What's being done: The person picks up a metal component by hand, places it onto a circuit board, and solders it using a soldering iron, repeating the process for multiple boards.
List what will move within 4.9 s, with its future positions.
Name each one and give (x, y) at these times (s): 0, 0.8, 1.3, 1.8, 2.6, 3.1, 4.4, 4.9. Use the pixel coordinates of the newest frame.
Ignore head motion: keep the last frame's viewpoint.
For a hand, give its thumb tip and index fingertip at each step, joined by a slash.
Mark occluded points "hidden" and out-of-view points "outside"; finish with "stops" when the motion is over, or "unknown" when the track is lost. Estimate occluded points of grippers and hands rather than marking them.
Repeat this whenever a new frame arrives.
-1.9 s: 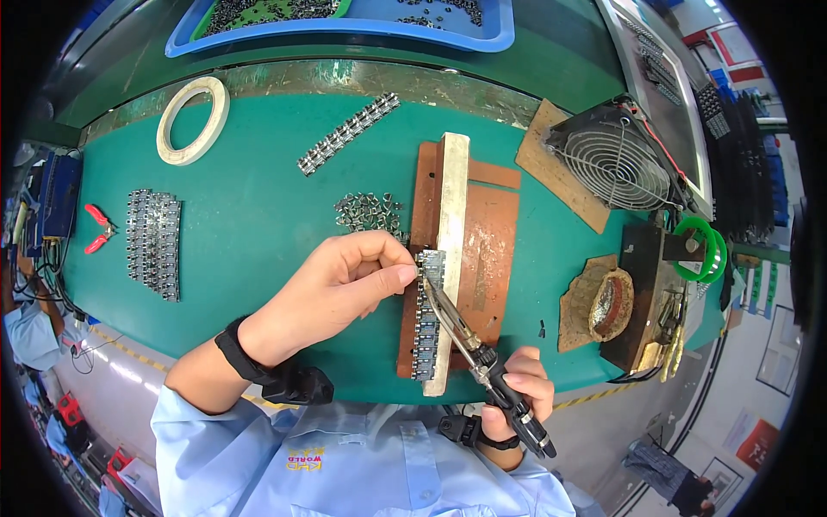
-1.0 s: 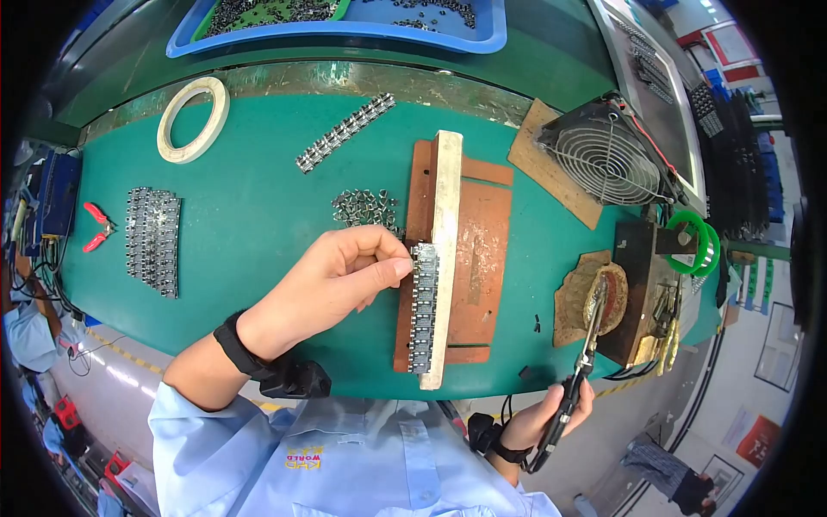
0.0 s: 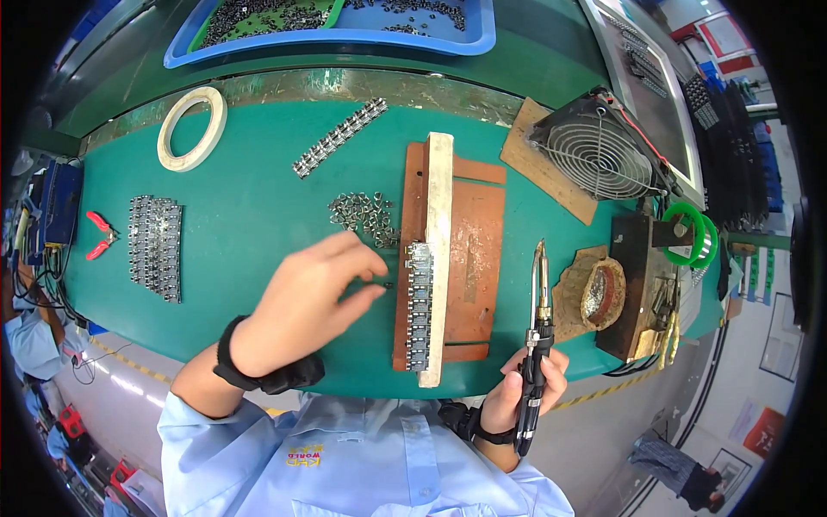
black-handled soldering iron: (538, 348) (534, 346) (535, 345) (535, 345) (488, 372) (475, 367) stops
small metal component: (389, 286) (396, 272) (403, 280) (405, 280) stops
left hand: (373, 282)/(373, 269) (381, 278)/(384, 270) (393, 278)/(393, 263) (396, 280)/(391, 264) (395, 281)/(388, 264) (397, 282)/(391, 266) stops
right hand: (510, 377)/(545, 355) (505, 375)/(542, 357) (505, 378)/(542, 358) (506, 379)/(542, 358) (468, 416)/(507, 391) (459, 416)/(492, 381) stops

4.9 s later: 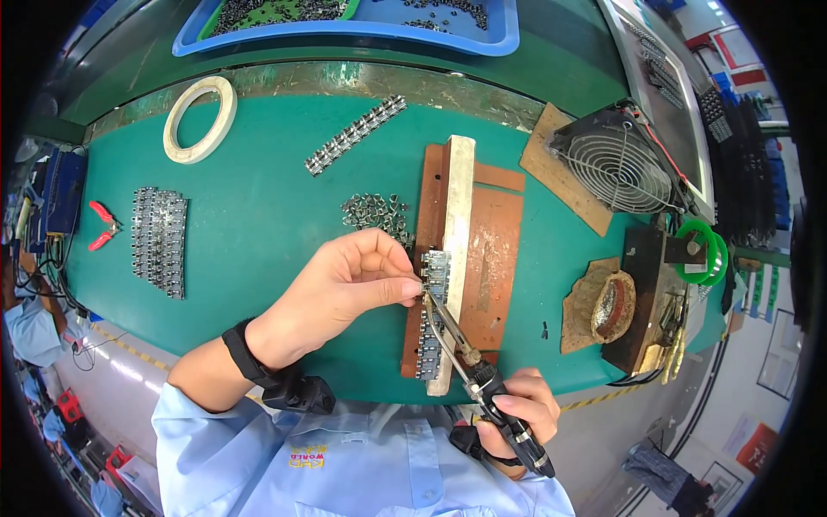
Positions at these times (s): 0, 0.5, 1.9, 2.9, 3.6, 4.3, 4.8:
black-handled soldering iron: (485, 381) (531, 355) (529, 355) hidden (526, 361) (482, 388) (482, 389)
small metal component: hidden hidden (392, 258) (413, 301) (420, 299) stops
right hand: (468, 425)/(500, 397) (501, 407)/(538, 367) (503, 390)/(539, 359) unknown

